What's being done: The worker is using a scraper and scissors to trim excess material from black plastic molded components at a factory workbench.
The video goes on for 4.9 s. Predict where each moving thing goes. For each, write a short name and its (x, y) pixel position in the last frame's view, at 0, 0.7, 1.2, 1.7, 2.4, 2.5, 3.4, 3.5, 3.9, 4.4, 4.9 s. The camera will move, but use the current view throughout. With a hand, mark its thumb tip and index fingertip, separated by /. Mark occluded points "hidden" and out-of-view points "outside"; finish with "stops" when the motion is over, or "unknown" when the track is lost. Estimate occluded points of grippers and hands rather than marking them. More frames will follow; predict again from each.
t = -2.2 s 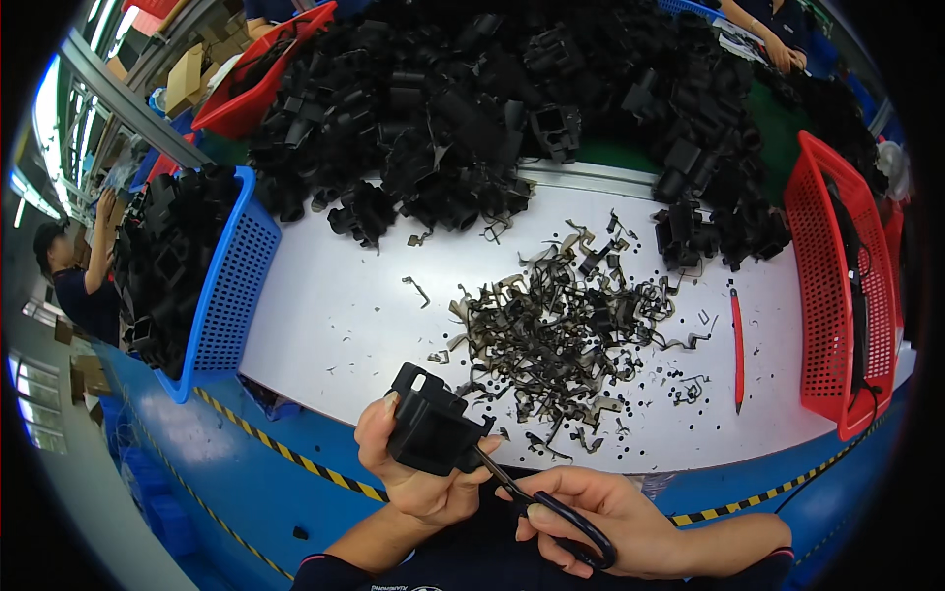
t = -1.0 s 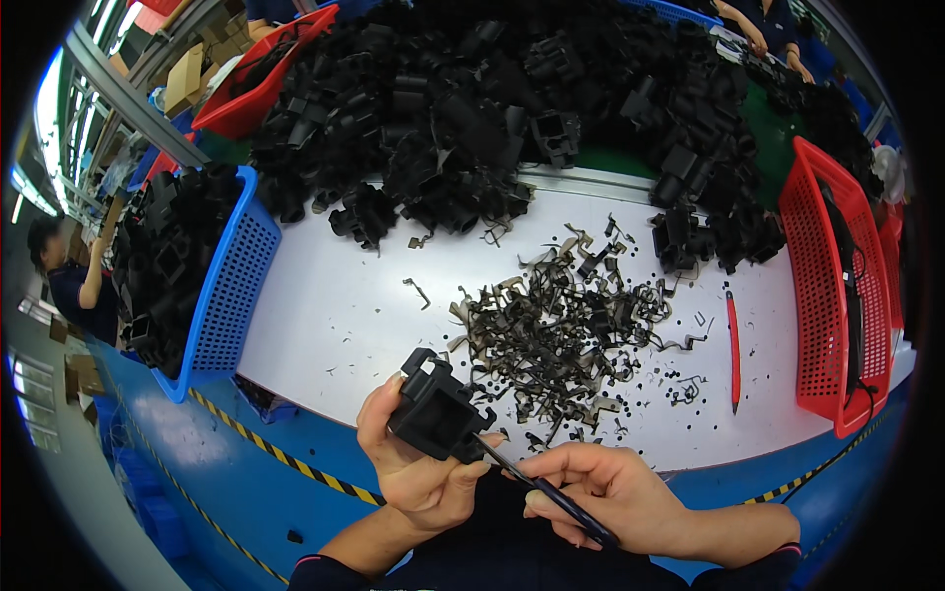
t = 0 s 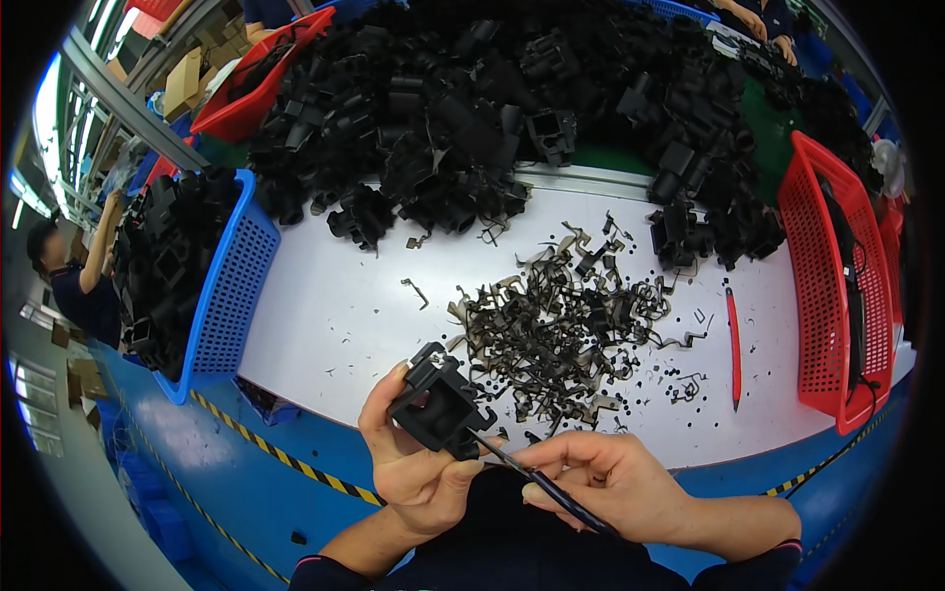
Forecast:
black molded housing with square opening: (439, 405) (443, 404) (450, 403) (459, 402) (463, 400) (464, 400) (478, 395) (482, 392) (489, 392) (498, 395) (495, 407)
black-handled scissors: (537, 479) (541, 474) (540, 475) (576, 472) (571, 471) (572, 471) (581, 459) (583, 456) (585, 455) (585, 457) (573, 459)
left hand: (485, 460)/(487, 435) (488, 463)/(490, 438) (491, 462)/(493, 436) (506, 463)/(503, 438) (511, 460)/(510, 437) (511, 460)/(510, 437) (513, 453)/(519, 433) (516, 453)/(523, 434) (521, 453)/(527, 438) (514, 460)/(526, 445) (499, 465)/(511, 458)
right hand: (528, 495)/(511, 459) (534, 490)/(514, 454) (553, 498)/(529, 448) (567, 482)/(540, 469) (568, 477)/(537, 465) (566, 478)/(537, 465) (579, 460)/(541, 446) (582, 457)/(542, 445) (587, 455)/(550, 440) (589, 461)/(556, 446) (579, 463)/(555, 453)

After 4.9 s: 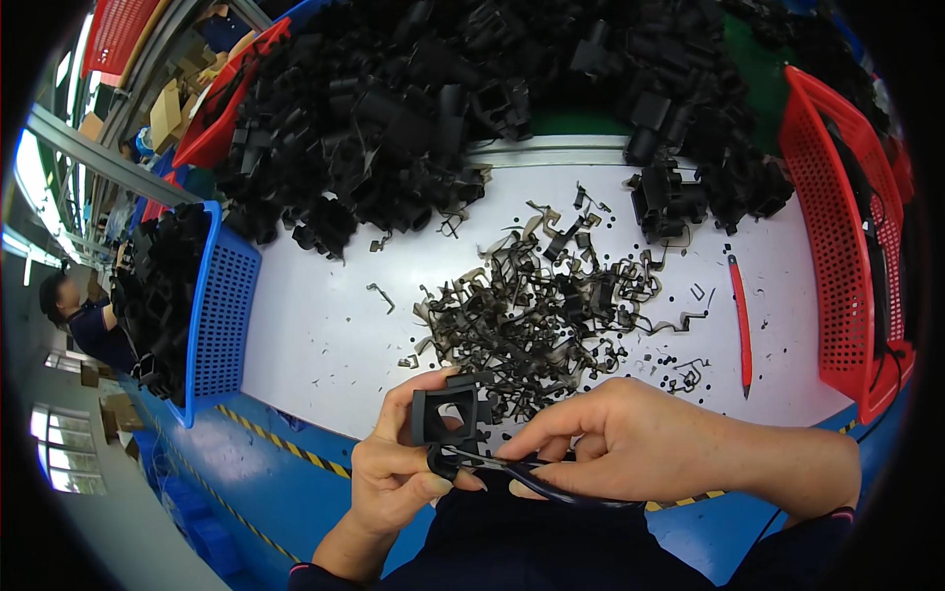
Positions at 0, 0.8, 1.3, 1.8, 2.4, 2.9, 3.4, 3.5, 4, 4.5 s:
black molded housing with square opening: (449, 418) (418, 448) (407, 440) (418, 441) (424, 439) (429, 445) (429, 453) (429, 455) (428, 467) (423, 477)
black-handled scissors: (532, 476) (476, 473) (471, 473) (486, 473) (491, 471) (492, 475) (483, 482) (483, 483) (481, 493) (478, 494)
left hand: (451, 480)/(472, 469) (402, 499)/(429, 485) (408, 496)/(425, 478) (412, 497)/(432, 480) (405, 497)/(436, 480) (404, 502)/(437, 486) (398, 507)/(429, 494) (398, 509)/(429, 496) (396, 518)/(424, 505) (384, 526)/(413, 517)
right hand: (534, 483)/(515, 467) (491, 482)/(472, 467) (469, 478)/(476, 473) (478, 476)/(485, 473) (488, 473)/(489, 472) (489, 481)/(485, 476) (480, 485)/(480, 484) (479, 485)/(477, 485) (486, 490)/(469, 484) (492, 492)/(463, 500)

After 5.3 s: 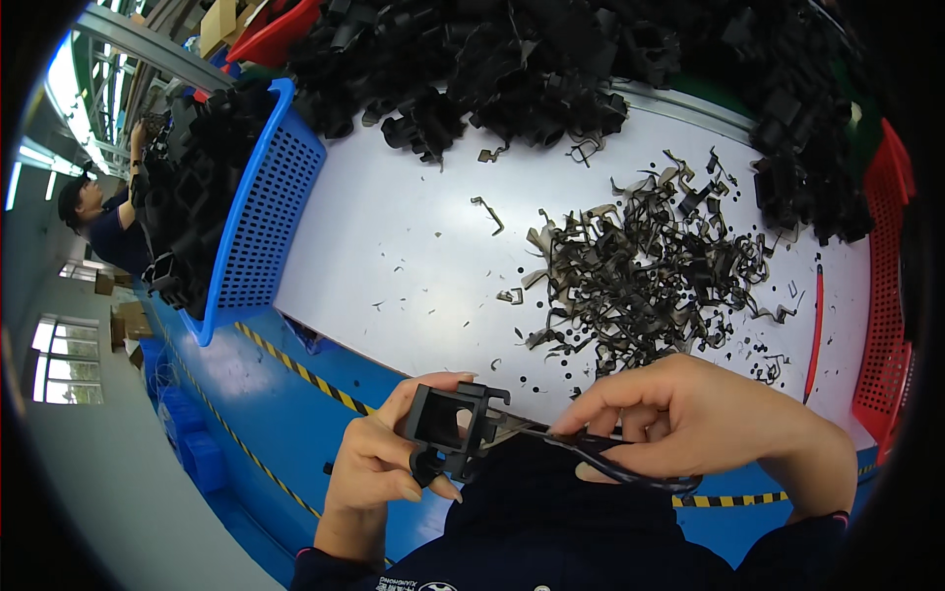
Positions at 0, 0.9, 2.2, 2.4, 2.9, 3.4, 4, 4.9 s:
black molded housing with square opening: (450, 427) (510, 440) (539, 448) (541, 444) (539, 441) (535, 441) (532, 445) (521, 456)
black-handled scissors: (583, 449) (572, 493) (592, 500) (592, 500) (592, 493) (590, 492) (583, 494) (586, 502)
left hand: (415, 508)/(453, 475) (463, 495)/(499, 490) (488, 487)/(512, 499) (488, 486)/(515, 495) (494, 480)/(517, 493) (490, 476)/(514, 491) (484, 484)/(509, 491) (458, 488)/(487, 497)
right hand: (597, 464)/(563, 433) (560, 501)/(542, 488) (587, 502)/(564, 499) (592, 501)/(571, 495) (579, 494)/(560, 496) (572, 493)/(554, 497) (580, 492)/(558, 491) (591, 504)/(559, 497)

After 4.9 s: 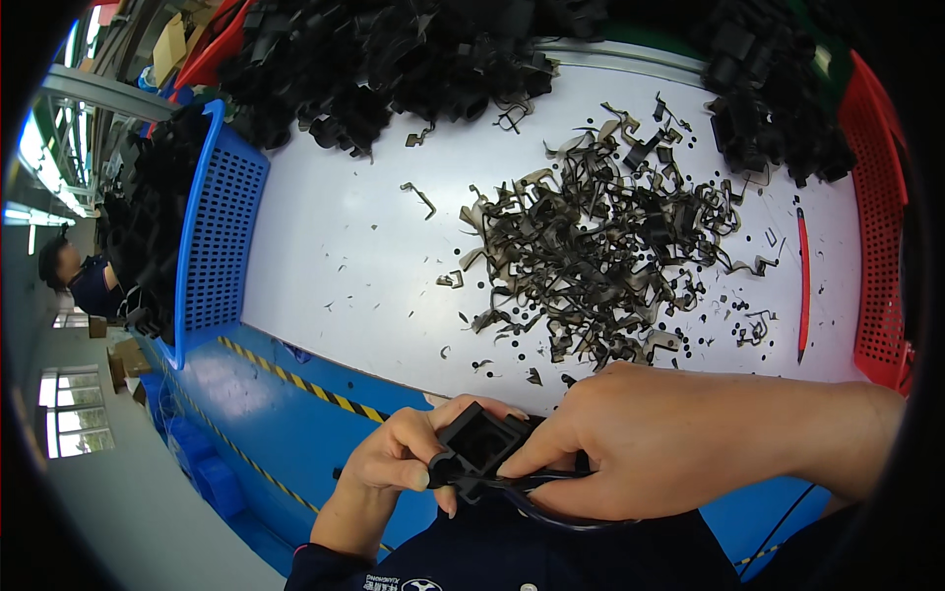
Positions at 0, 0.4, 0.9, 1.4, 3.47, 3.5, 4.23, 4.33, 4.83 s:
black molded housing with square opening: (478, 446) (443, 429) (386, 386) (376, 376) (114, 295) (114, 294) (136, 293) stops
black-handled scissors: (539, 495) (574, 465) (674, 346) (762, 302) hidden hidden hidden hidden (734, 201)
left hand: (415, 483)/(449, 491) (405, 494)/(442, 477) (427, 473)/(430, 438) (422, 463)/(427, 430) (124, 294)/(113, 297) (124, 294)/(114, 298) (136, 305)/(144, 304) stops
right hand: (541, 498)/(513, 490) (577, 477)/(539, 442) (665, 369)/(650, 308) (758, 314)/(744, 268) (740, 202)/(722, 170) (736, 202)/(721, 170) (735, 209)/(719, 180) (728, 205)/(713, 177) (728, 206)/(710, 177)

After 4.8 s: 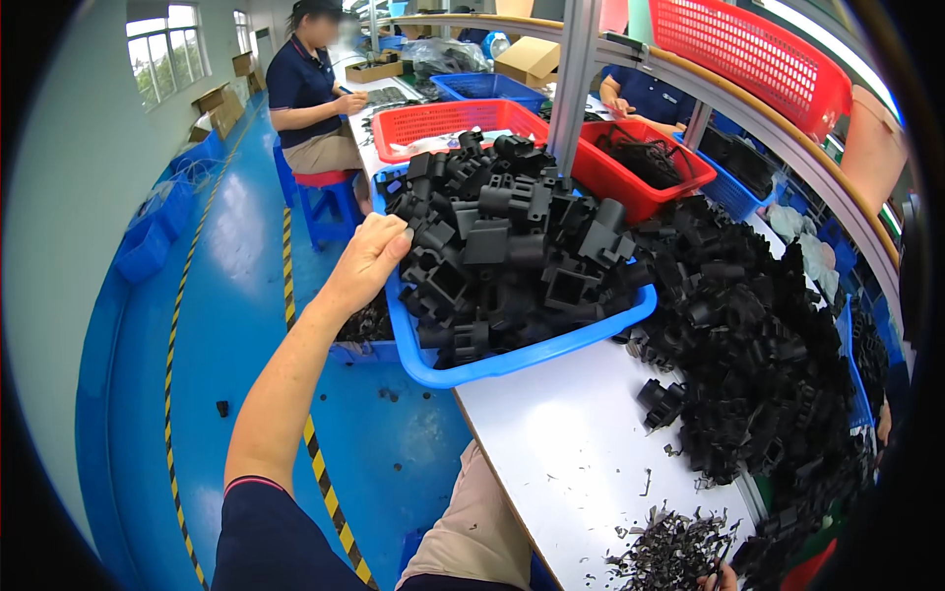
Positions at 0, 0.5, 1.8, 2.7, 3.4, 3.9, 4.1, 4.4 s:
black-handled scissors: (719, 576) outside outside outside stops
handful of black plastic parts: hidden hidden (753, 432) (845, 365) hidden hidden hidden hidden
handful of black plastic parts: hidden hidden hidden (767, 447) (762, 445) (861, 390) (866, 405) hidden
left hand: (410, 240)/(405, 242) (390, 236)/(383, 205) (731, 461)/(779, 425) (836, 384)/(835, 332) (734, 468)/(757, 432) (832, 415)/(851, 374) (850, 417)/(869, 375) (840, 413)/(853, 374)
right hand: (716, 577)/(720, 561) outside/(756, 583) outside/(750, 578) outside/(746, 578) (722, 588)/(738, 572) outside/(743, 574) stops

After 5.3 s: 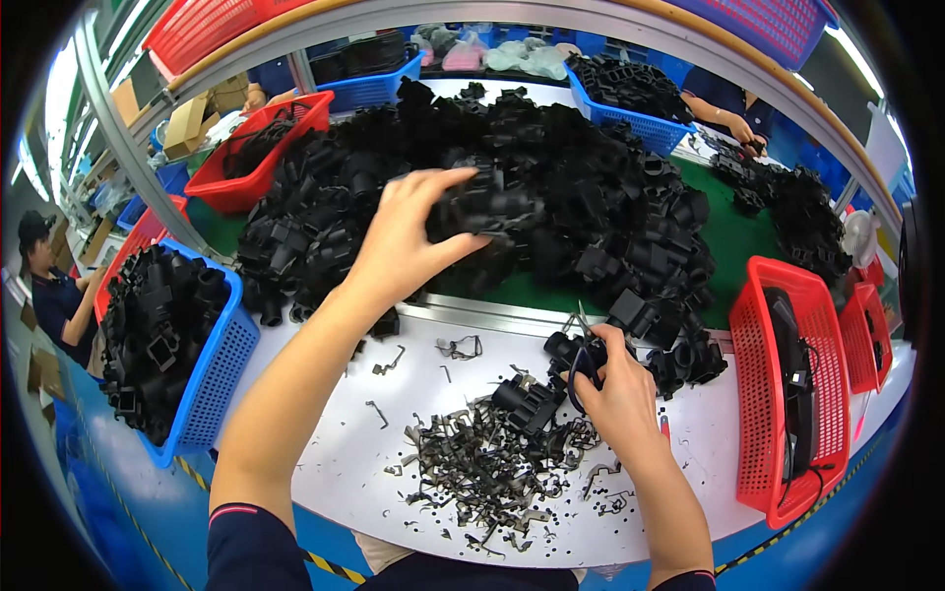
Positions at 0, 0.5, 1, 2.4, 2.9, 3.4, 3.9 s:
black-handled scissors: (582, 363) (556, 324) (525, 391) (746, 348) (717, 374) (714, 375) (709, 371)
pair of black molded housings: (487, 210) (446, 187) (446, 187) hidden hidden hidden hidden
black molded housing: (573, 355) (525, 331) (481, 315) (481, 315) (481, 315) hidden hidden
black molded housing: (527, 402) (527, 402) (522, 387) (513, 344) (513, 344) (499, 324) (419, 95)
left hand: (474, 243)/(469, 177) (366, 338)/(349, 278) (415, 312)/(394, 239) (448, 154)/(429, 116) (449, 184)/(454, 146) (507, 364)/(501, 304) (426, 115)/(392, 84)
right hand: (582, 377)/(601, 333) (543, 337)/(571, 298) (509, 416)/(520, 361) (748, 335)/(757, 318) (719, 362)/(730, 350) (714, 361)/(726, 349) (709, 360)/(721, 346)

